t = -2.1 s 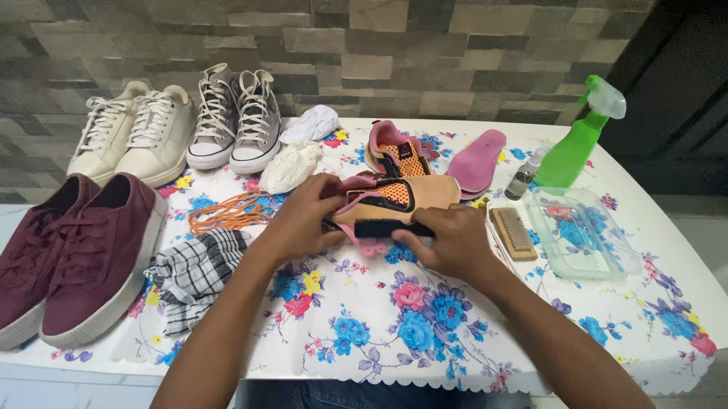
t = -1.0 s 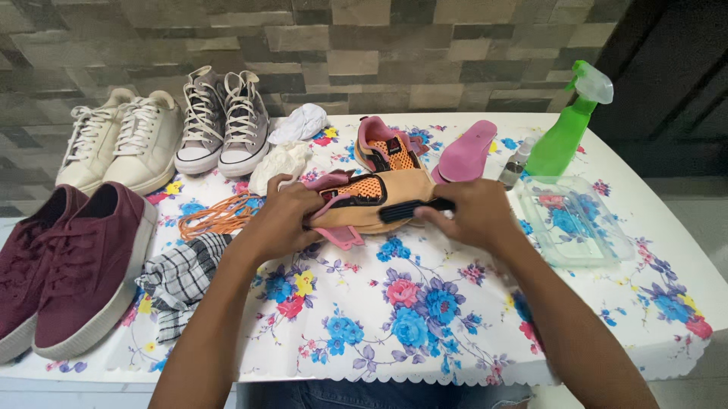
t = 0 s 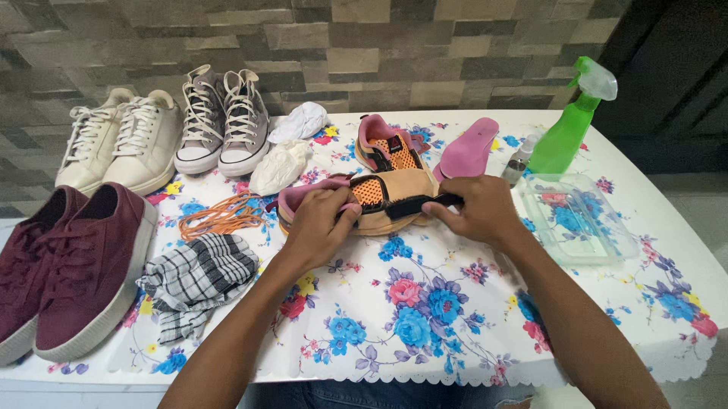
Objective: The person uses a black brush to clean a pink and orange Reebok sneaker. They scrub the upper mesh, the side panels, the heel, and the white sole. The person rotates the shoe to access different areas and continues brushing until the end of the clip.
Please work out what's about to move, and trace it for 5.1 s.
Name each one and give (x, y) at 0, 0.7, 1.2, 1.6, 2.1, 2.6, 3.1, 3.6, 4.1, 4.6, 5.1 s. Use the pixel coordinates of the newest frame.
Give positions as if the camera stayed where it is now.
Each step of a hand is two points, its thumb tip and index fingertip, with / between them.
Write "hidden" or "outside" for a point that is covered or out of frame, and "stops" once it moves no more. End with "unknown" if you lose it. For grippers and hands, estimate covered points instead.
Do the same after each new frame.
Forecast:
pink and orange Reebok sneaker: (362, 201) (359, 201) (353, 227) (352, 230) (351, 229) (348, 227) (357, 211) (354, 210) (350, 206) (355, 214) (346, 224)
black brush: (425, 203) (411, 217) (424, 230) (422, 230) (405, 234) (396, 249) (399, 230) (413, 224) (437, 210) (453, 204) (562, 208)
left hand: (359, 208)/(354, 212) (356, 217)/(354, 216) (339, 225)/(339, 220) (342, 240)/(345, 233) (346, 241)/(351, 233) (347, 236)/(347, 230) (352, 207)/(354, 202) (355, 210)/(355, 206) (348, 208)/(351, 202) (360, 220)/(360, 213) (412, 232)/(409, 224)
right hand: (426, 207)/(445, 204) (408, 225)/(426, 214) (421, 235)/(431, 233) (420, 235)/(441, 234) (399, 241)/(422, 235) (393, 258)/(415, 248) (397, 236)/(420, 229) (404, 227)/(422, 221) (435, 219)/(450, 201) (455, 212)/(467, 199) (571, 232)/(573, 210)

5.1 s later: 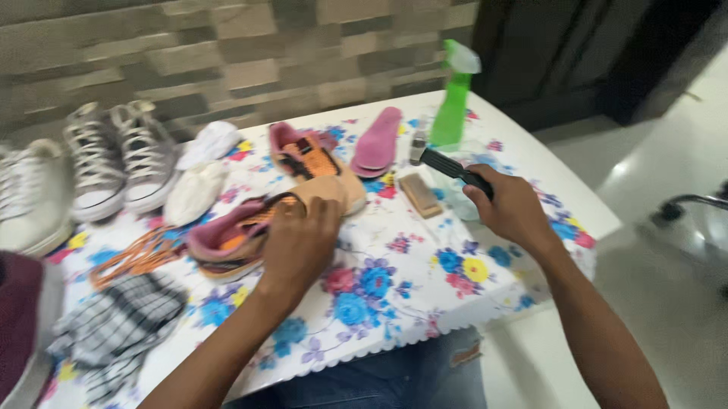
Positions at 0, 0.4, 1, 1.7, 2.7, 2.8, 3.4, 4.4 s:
black brush: (457, 172) (482, 174) (471, 184) (483, 169) (350, 178) (347, 170) (368, 174) (365, 177)
left hand: (331, 222)/(326, 216) (457, 242)/(456, 221) (464, 242)/(461, 227) (401, 252)/(394, 235) (306, 234)/(293, 226) (307, 236)/(294, 227) (298, 229)/(292, 228) (298, 226)/(293, 230)
right hand: (468, 189)/(467, 171) (491, 180)/(496, 181) (485, 188)/(487, 194) (487, 181)/(502, 183) (362, 181)/(353, 171) (360, 176)/(352, 163) (376, 179)/(370, 170) (373, 184)/(368, 172)

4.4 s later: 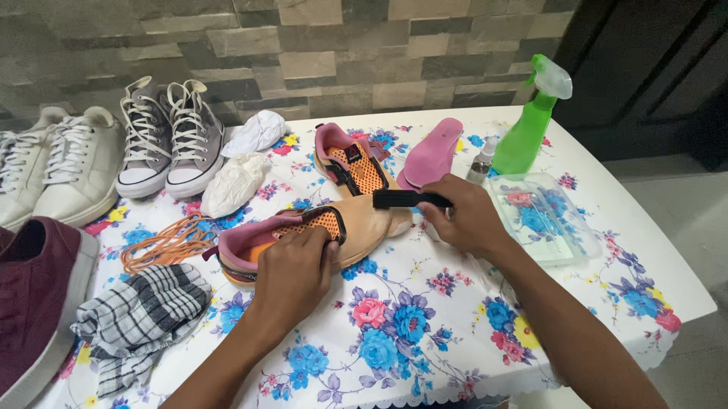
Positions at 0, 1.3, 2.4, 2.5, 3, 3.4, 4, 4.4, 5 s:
pink and orange Reebok sneaker: (307, 237) (311, 248) (314, 241) (315, 242) (314, 241) (312, 245) (314, 246) stops
black brush: (414, 199) (402, 202) (418, 220) (414, 240) (408, 233) (390, 209) (417, 192) (430, 206) (421, 219)
left hand: (332, 244)/(326, 247) (340, 271)/(342, 270) (326, 264)/(333, 268) (326, 263)/(333, 266) (328, 262)/(337, 263) (329, 267)/(339, 265) (336, 275)/(345, 274) stops
right hand: (421, 209)/(418, 193) (409, 209)/(411, 197) (425, 226)/(419, 220) (419, 243)/(412, 239) (413, 236)/(405, 229) (397, 215)/(395, 204) (420, 203)/(421, 191) (433, 212)/(426, 202) (427, 225)/(417, 219)

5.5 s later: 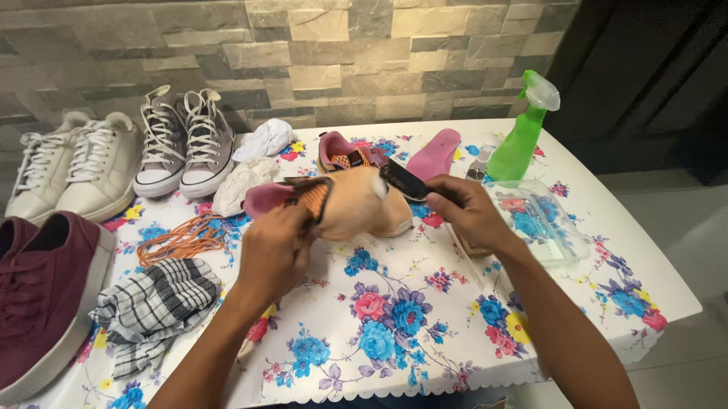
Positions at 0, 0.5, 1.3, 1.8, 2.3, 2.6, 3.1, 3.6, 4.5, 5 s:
pink and orange Reebok sneaker: (318, 204) (320, 202) (324, 210) (304, 211) (303, 208) (303, 207) (300, 211) (298, 207) (296, 208) (302, 208)
black brush: (421, 190) (401, 199) (364, 198) (341, 253) (343, 275) (341, 271) (338, 283) (338, 279) (340, 214) (348, 230)
left hand: (317, 230)/(308, 225) (320, 230)/(315, 222) (309, 200)/(307, 201) (283, 189)/(287, 190) (287, 190)/(290, 189) (275, 192)/(281, 199) (278, 177)/(283, 200) (280, 176)/(286, 197) (308, 220)/(302, 190) (305, 212)/(305, 189)
right hand: (426, 197)/(414, 191) (407, 204)/(396, 201) (374, 207)/(368, 195) (349, 259)/(342, 249) (350, 274)/(342, 271) (348, 272)/(342, 275) (349, 282)/(346, 279) (351, 278)/(346, 273) (349, 219)/(344, 211) (358, 232)/(349, 225)

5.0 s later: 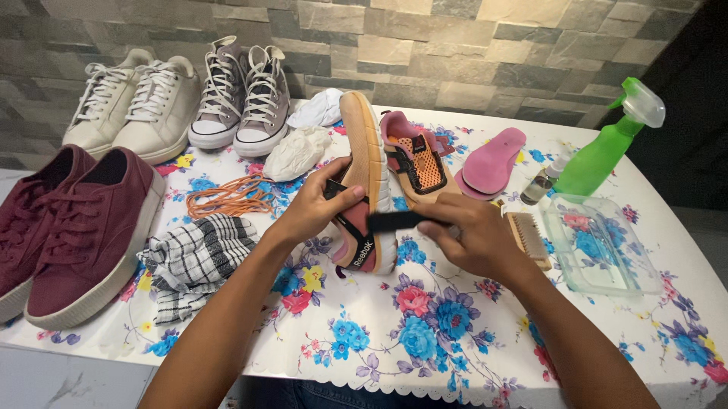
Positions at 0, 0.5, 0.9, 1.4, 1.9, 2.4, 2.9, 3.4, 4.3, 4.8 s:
pink and orange Reebok sneaker: (365, 187) (371, 185) (369, 184) (357, 195) (353, 194) (355, 195) (363, 186) (381, 184) (391, 173) (386, 183)
black brush: (409, 219) (410, 226) (409, 221) (411, 258) (413, 216) (412, 249) (414, 221) (426, 197) (426, 212) (468, 180)
left hand: (369, 192)/(370, 168) (368, 191)/(375, 164) (362, 185)/(369, 166) (351, 173)/(348, 163) (349, 169)/(343, 157) (349, 170)/(341, 158) (356, 176)/(358, 154) (370, 190)/(382, 164) (359, 202)/(384, 178) (362, 207)/(387, 185)
right hand: (421, 223)/(411, 213) (422, 230)/(412, 219) (419, 225)/(410, 215) (423, 257)/(413, 251) (426, 220)/(416, 211) (426, 246)/(412, 240) (425, 225)/(417, 215) (441, 203)/(435, 189) (438, 218)/(436, 206) (477, 188)/(468, 179)

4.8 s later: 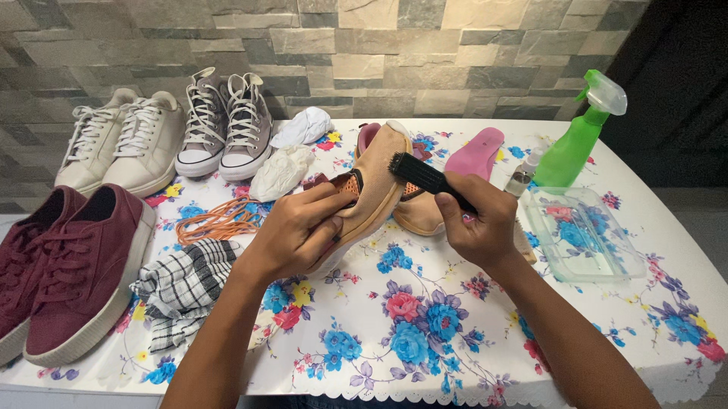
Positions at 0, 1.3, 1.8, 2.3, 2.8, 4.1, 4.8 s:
pink and orange Reebok sneaker: (358, 193) (321, 198) (331, 218) (344, 213) (341, 184) (346, 188) (350, 201)
black brush: (436, 183) (370, 249) (383, 252) (398, 236) (405, 204) (395, 223) (424, 207)
left hand: (337, 219)/(360, 195) (311, 184)/(316, 165) (320, 189)/(312, 185) (349, 278)/(319, 269) (358, 200)/(350, 209) (349, 212)/(339, 186) (360, 225)/(347, 204)
right hand: (444, 190)/(436, 182) (380, 252)/(371, 243) (393, 255)/(384, 245) (409, 240)/(396, 233) (411, 212)/(401, 206) (409, 226)/(404, 218) (430, 222)/(433, 201)

